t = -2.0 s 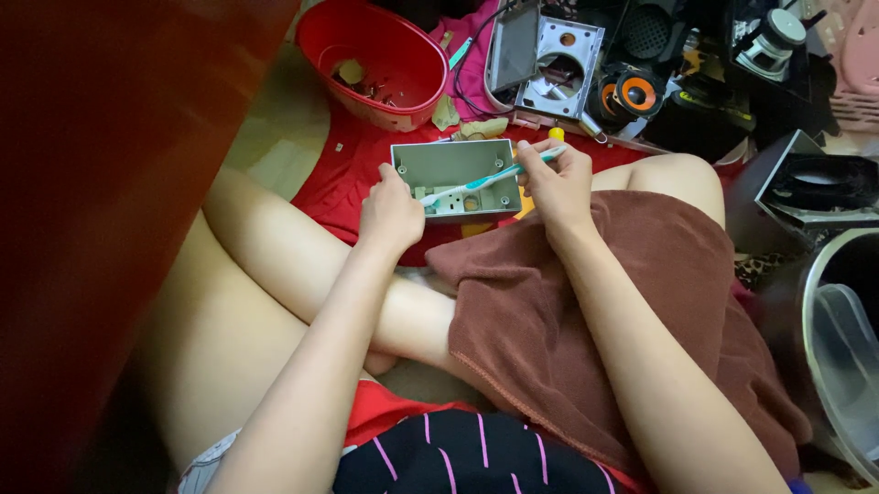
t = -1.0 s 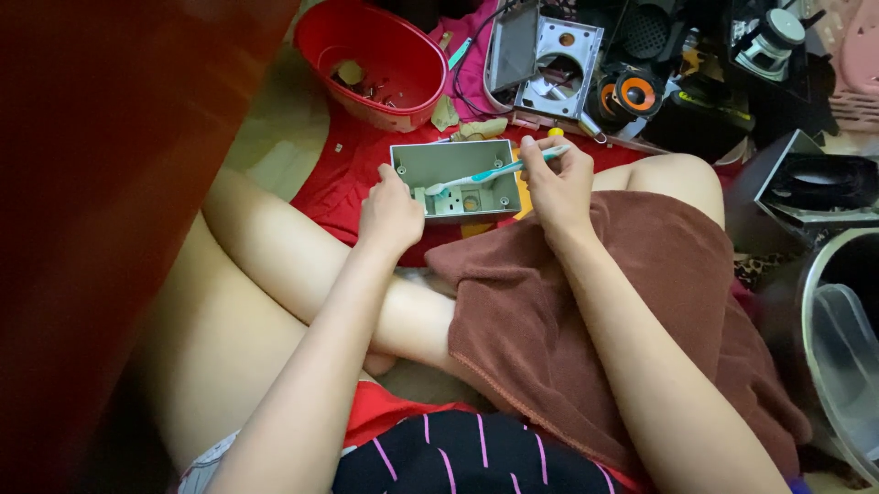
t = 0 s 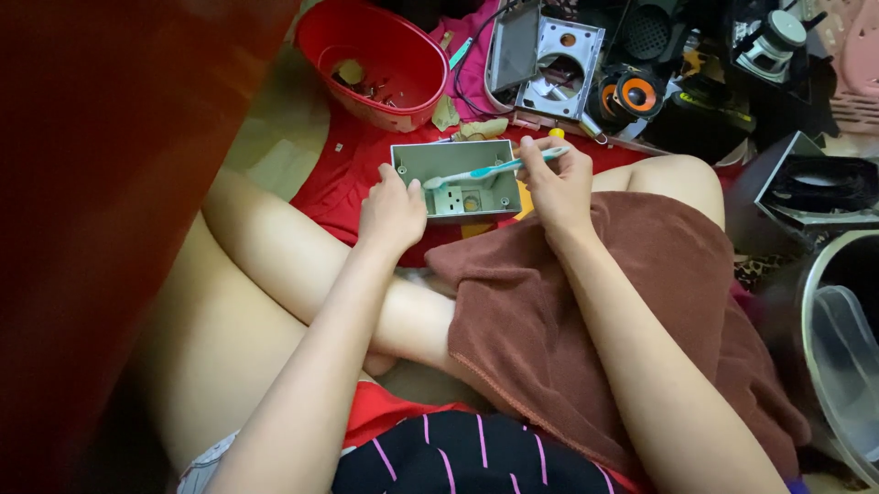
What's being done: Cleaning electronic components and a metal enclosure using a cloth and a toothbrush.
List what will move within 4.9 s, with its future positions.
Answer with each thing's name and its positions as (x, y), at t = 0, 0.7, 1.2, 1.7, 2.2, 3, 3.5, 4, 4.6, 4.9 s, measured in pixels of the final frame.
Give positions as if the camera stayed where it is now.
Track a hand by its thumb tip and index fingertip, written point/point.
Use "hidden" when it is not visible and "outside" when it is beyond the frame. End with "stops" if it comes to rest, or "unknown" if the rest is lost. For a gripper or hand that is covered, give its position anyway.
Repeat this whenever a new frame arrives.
teal and white toothbrush: (494, 169) (486, 174) (479, 183) stops
right hand: (527, 141)/(517, 154) (513, 146)/(503, 159) (499, 153)/(492, 166) (493, 156)/(490, 165) (493, 156)/(489, 163) (507, 152)/(501, 163) (489, 159)/(488, 166) (499, 151)/(496, 162) (490, 159)/(488, 168) (502, 152)/(495, 165)

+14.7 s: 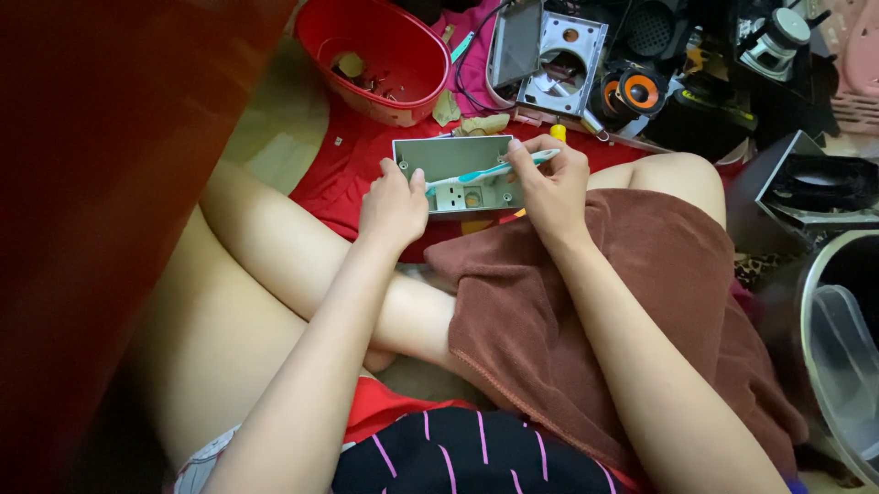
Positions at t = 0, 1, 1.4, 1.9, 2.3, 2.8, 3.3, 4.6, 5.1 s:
teal and white toothbrush: (488, 173) (480, 177) (481, 178) (480, 179) (480, 179) (484, 179) (482, 177) (570, 169) (570, 172)
grey rectangular open enclosure: (457, 177) (456, 176) (457, 176) (456, 176) (457, 176) (456, 177) (456, 178) (480, 162) (480, 162)
left hand: (418, 173)/(384, 168) (419, 174)/(385, 168) (419, 174)/(385, 168) (421, 175)/(385, 168) (420, 175)/(385, 168) (420, 175)/(384, 169) (420, 176)/(384, 170) (466, 105)/(460, 97) (484, 45)/(457, 42)
right hand: (512, 145)/(502, 157) (500, 149)/(493, 159) (499, 151)/(492, 161) (498, 151)/(491, 161) (499, 150)/(494, 160) (506, 150)/(498, 160) (504, 151)/(496, 161) (618, 149)/(607, 159) (609, 156)/(601, 166)

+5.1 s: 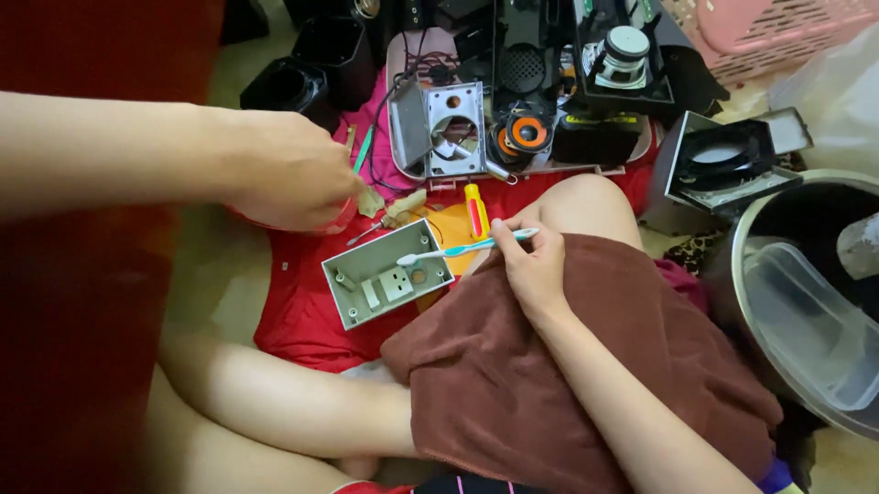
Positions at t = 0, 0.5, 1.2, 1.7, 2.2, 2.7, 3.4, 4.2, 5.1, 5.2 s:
teal and white toothbrush: (468, 248) (466, 247) (464, 249) (460, 246) (452, 261) (434, 267) (434, 268) (425, 259) (437, 274) (435, 269)
grey rectangular open enclosure: (387, 274) (387, 274) (387, 274) (389, 275) (401, 296) (388, 298) (380, 288) stops
left hand: (330, 204)/(311, 201) (334, 183)/(322, 162) (337, 216)/(332, 213) (339, 284)/(339, 243) (398, 351)/(373, 239) (388, 348)/(360, 272) (401, 332)/(346, 265) (408, 331)/(352, 259) stops
right hand: (497, 223)/(493, 235) (499, 223)/(492, 233) (495, 224)/(490, 235) (483, 230)/(479, 234) (457, 242)/(460, 241) (436, 240)/(442, 251) (431, 230)/(438, 249) (428, 233)/(435, 246) (433, 231)/(446, 257) (433, 232)/(448, 255)

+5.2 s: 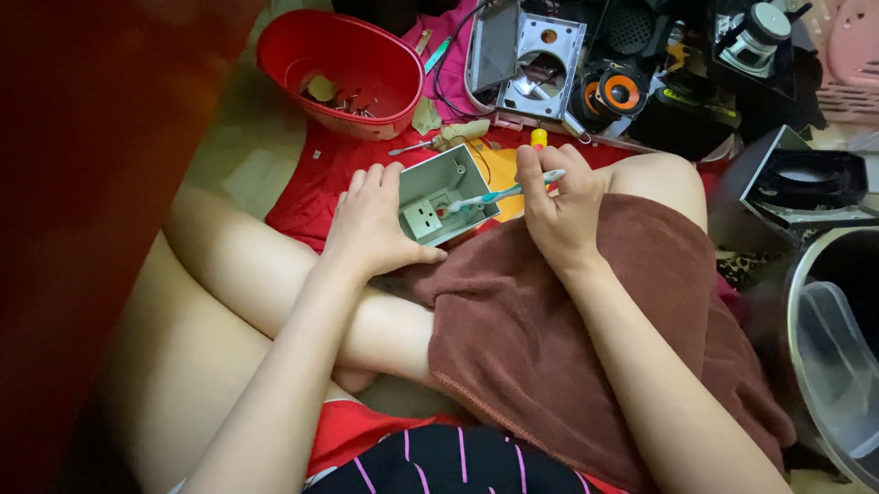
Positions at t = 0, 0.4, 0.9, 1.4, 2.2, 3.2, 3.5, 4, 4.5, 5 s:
teal and white toothbrush: (505, 192) (500, 194) (503, 192) (502, 207) (494, 194) (465, 201) (467, 209) (472, 201) (471, 203) (468, 210)
right hand: (521, 147)/(521, 183) (509, 151)/(508, 183) (513, 150)/(503, 184) (508, 157)/(507, 201) (512, 151)/(498, 186) (472, 178)/(470, 197) (480, 173)/(476, 203) (489, 163)/(479, 194) (488, 166)/(478, 197) (486, 168)/(477, 202)

